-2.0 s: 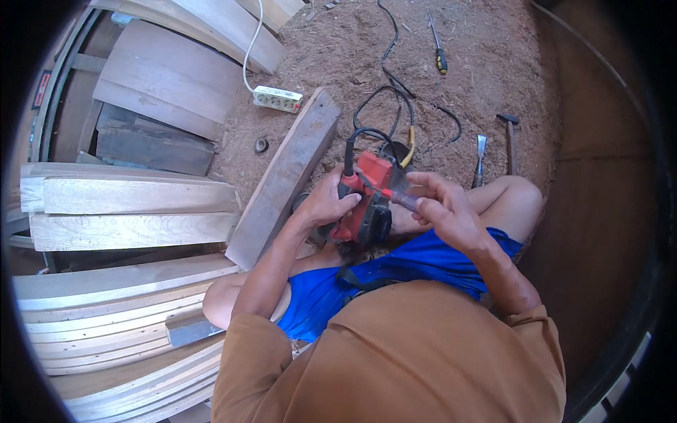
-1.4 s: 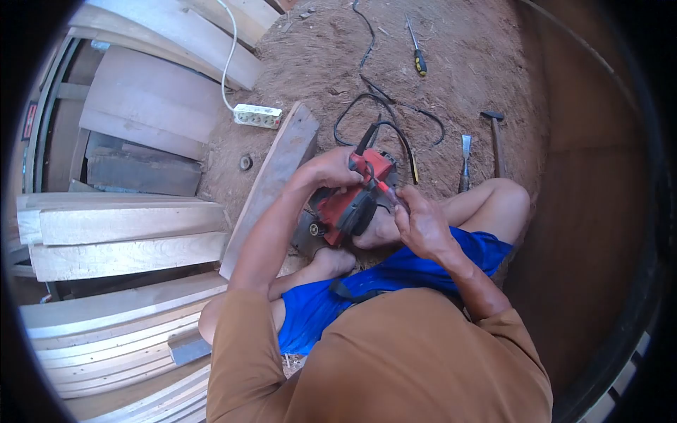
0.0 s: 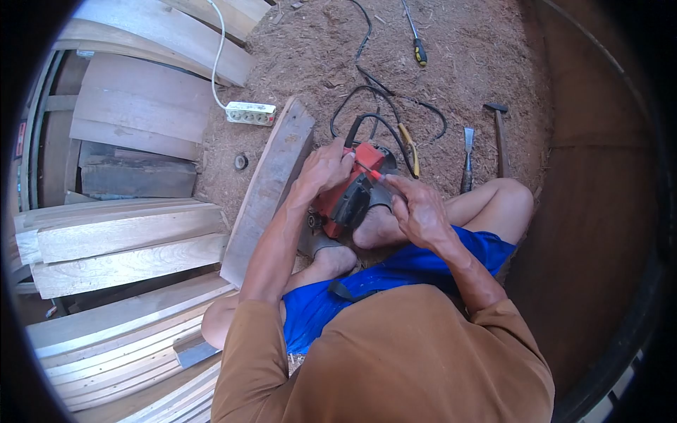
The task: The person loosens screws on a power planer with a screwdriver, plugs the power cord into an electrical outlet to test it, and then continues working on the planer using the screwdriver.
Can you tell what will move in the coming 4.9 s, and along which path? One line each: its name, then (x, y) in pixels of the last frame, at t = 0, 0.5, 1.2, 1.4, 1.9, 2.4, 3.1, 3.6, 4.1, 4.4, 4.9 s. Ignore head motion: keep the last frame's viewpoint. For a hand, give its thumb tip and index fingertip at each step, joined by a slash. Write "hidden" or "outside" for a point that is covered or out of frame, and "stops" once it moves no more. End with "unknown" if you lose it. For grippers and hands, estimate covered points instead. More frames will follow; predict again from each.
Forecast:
right hand: (398, 199)/(388, 177) (390, 195)/(386, 181) (391, 205)/(386, 186) (394, 185)/(394, 174) (387, 205)/(386, 182) (385, 189)/(382, 181) (392, 184)/(385, 176) (389, 205)/(387, 187) (381, 194)/(385, 192) (383, 191)/(388, 176) (386, 184)/(381, 178)

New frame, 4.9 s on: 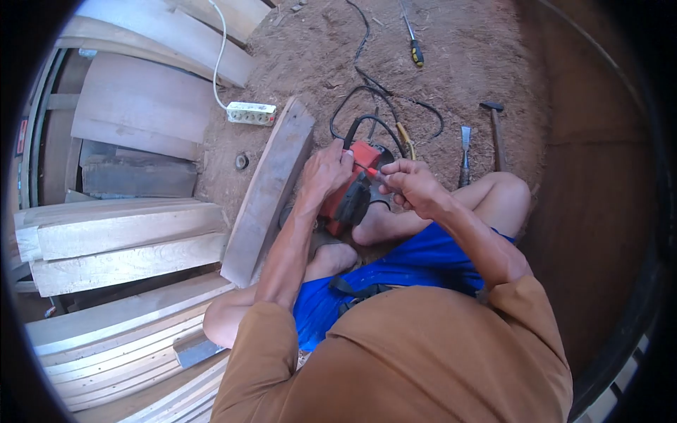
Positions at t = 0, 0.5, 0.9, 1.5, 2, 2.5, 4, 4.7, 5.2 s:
red electric power planer: (351, 188) (352, 188) (352, 188) (351, 188) (349, 190) (353, 186) (625, 252) (447, 97) (431, 93)
red-handled screwdriver: (374, 173) (372, 173) (376, 174) (373, 176) (379, 175) hidden (438, 183) stops
black power cord with yellow tape and blue plug: (402, 131) (402, 131) (402, 131) (402, 131) (402, 131) (402, 131) (243, 143) (187, 207) (205, 181)
left hand: (348, 153)/(340, 151) (349, 152)/(340, 150) (349, 152)/(339, 151) (349, 153)/(340, 150) (350, 162)/(344, 148) (336, 197)/(328, 177) (86, 170)/(97, 143) (48, 248)/(46, 226) (106, 158)/(119, 131)
right hand: (386, 179)/(380, 174) (395, 196)/(383, 179) (388, 184)/(382, 173) (383, 180)/(382, 174) (393, 176)/(386, 174) (424, 165)/(429, 134) unknown

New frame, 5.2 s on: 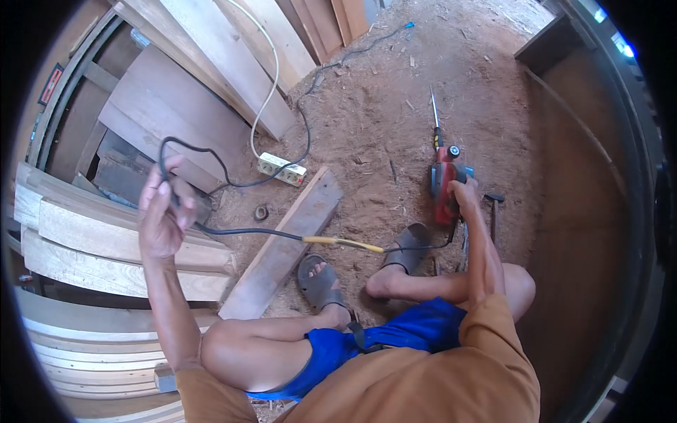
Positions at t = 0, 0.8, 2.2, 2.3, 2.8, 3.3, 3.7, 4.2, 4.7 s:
black power cord with yellow tape and blue plug: (243, 231) (337, 208) (323, 242) (311, 246) (324, 241) (326, 247) (313, 248) (302, 254) (301, 258)
left hand: (163, 182)/(180, 157) (338, 272)/(337, 268) (310, 198)/(322, 219) (334, 209)/(340, 230) (247, 273)/(241, 271) (327, 208)/(333, 209) (311, 213)/(314, 215) (300, 218)/(304, 221) (301, 224)/(304, 224)
right hand: (452, 184)/(451, 182) (345, 204)/(361, 191) (321, 267)/(321, 266) (303, 301)/(305, 296) (430, 161)/(420, 163) (341, 262)/(338, 257) (451, 189)/(458, 180) (476, 169)/(459, 174) (475, 170)/(459, 166)

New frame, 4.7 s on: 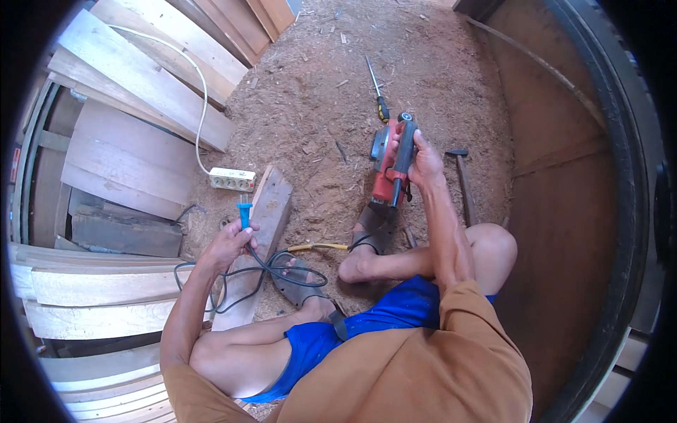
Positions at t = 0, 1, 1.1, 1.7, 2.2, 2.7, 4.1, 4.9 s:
red electric power planer: (392, 162) (371, 181) (359, 182) (330, 205) (335, 215) (339, 215) (327, 222) (331, 231)
black power cord with yellow tape and blue plug: (259, 261) (249, 296) stops
left hand: (251, 229)/(256, 228) (319, 235)/(310, 198) (341, 237)/(334, 199) (332, 229)/(309, 219) (321, 236)/(318, 213) (324, 240)/(328, 221) (311, 232)/(314, 211) (318, 224)/(318, 212)
right hand: (419, 129)/(401, 129) (395, 135)/(380, 137) (385, 138)/(368, 140) (366, 147)/(349, 162) (376, 144)/(346, 154) (376, 142)/(349, 157) (353, 155)/(336, 160) (349, 155)/(324, 163)

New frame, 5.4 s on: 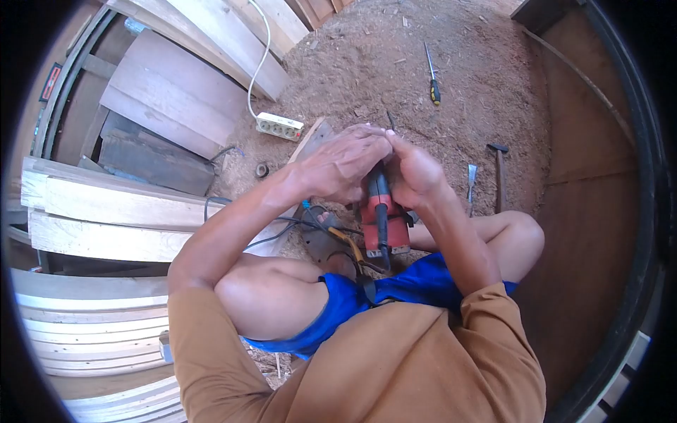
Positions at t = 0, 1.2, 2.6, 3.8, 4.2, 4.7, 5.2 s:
red electric power planer: (382, 206) (394, 194) (371, 186) (362, 190) (360, 194) (354, 178) (349, 176)
left hand: (366, 183)/(385, 157) (376, 202)/(378, 184) (361, 182)/(359, 168) (352, 201)/(343, 173) (341, 205)/(335, 179) (344, 197)/(341, 176) (342, 200)/(340, 176)
right hand: (384, 130)/(359, 136) (419, 204)/(405, 183) (385, 183)/(387, 168) (450, 189)/(455, 189) (451, 215)/(455, 214) (443, 213)/(445, 212) (450, 177)/(451, 177)

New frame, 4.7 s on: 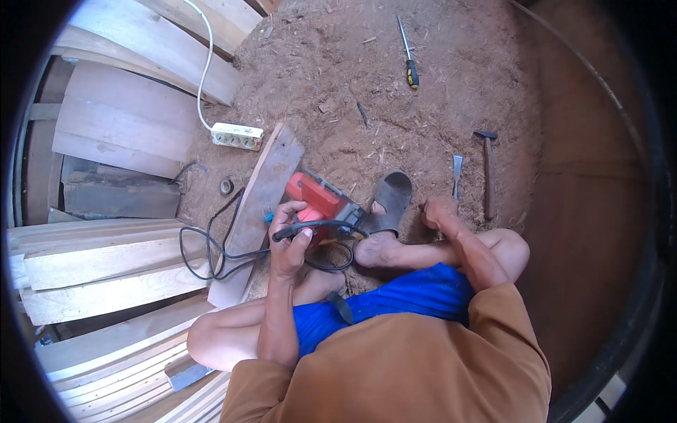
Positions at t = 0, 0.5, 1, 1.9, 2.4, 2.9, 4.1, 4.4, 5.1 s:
red electric power planer: (320, 207) (315, 203) (315, 204) (319, 199) (320, 199) (319, 199) (324, 195) (324, 196) (310, 189)
red-handled screwdriver: (425, 215) (425, 215) (433, 180) (357, 234) (353, 234) (348, 231) (355, 230) (356, 229) (337, 217)
left hand: (311, 234)/(306, 205) (309, 235)/(306, 201) (307, 234)/(296, 200) (312, 222)/(306, 194) (310, 220)/(303, 191) (310, 220)/(307, 195) (321, 214)/(315, 194) (324, 212)/(318, 193) (294, 202)/(288, 180)
right hand: (427, 213)/(429, 210) (433, 173)/(434, 171) (440, 190)/(444, 180) (383, 264)/(376, 239) (376, 261)/(371, 239) (377, 260)/(365, 235) (377, 254)/(370, 236) (386, 252)/(375, 230) (373, 241)/(361, 220)

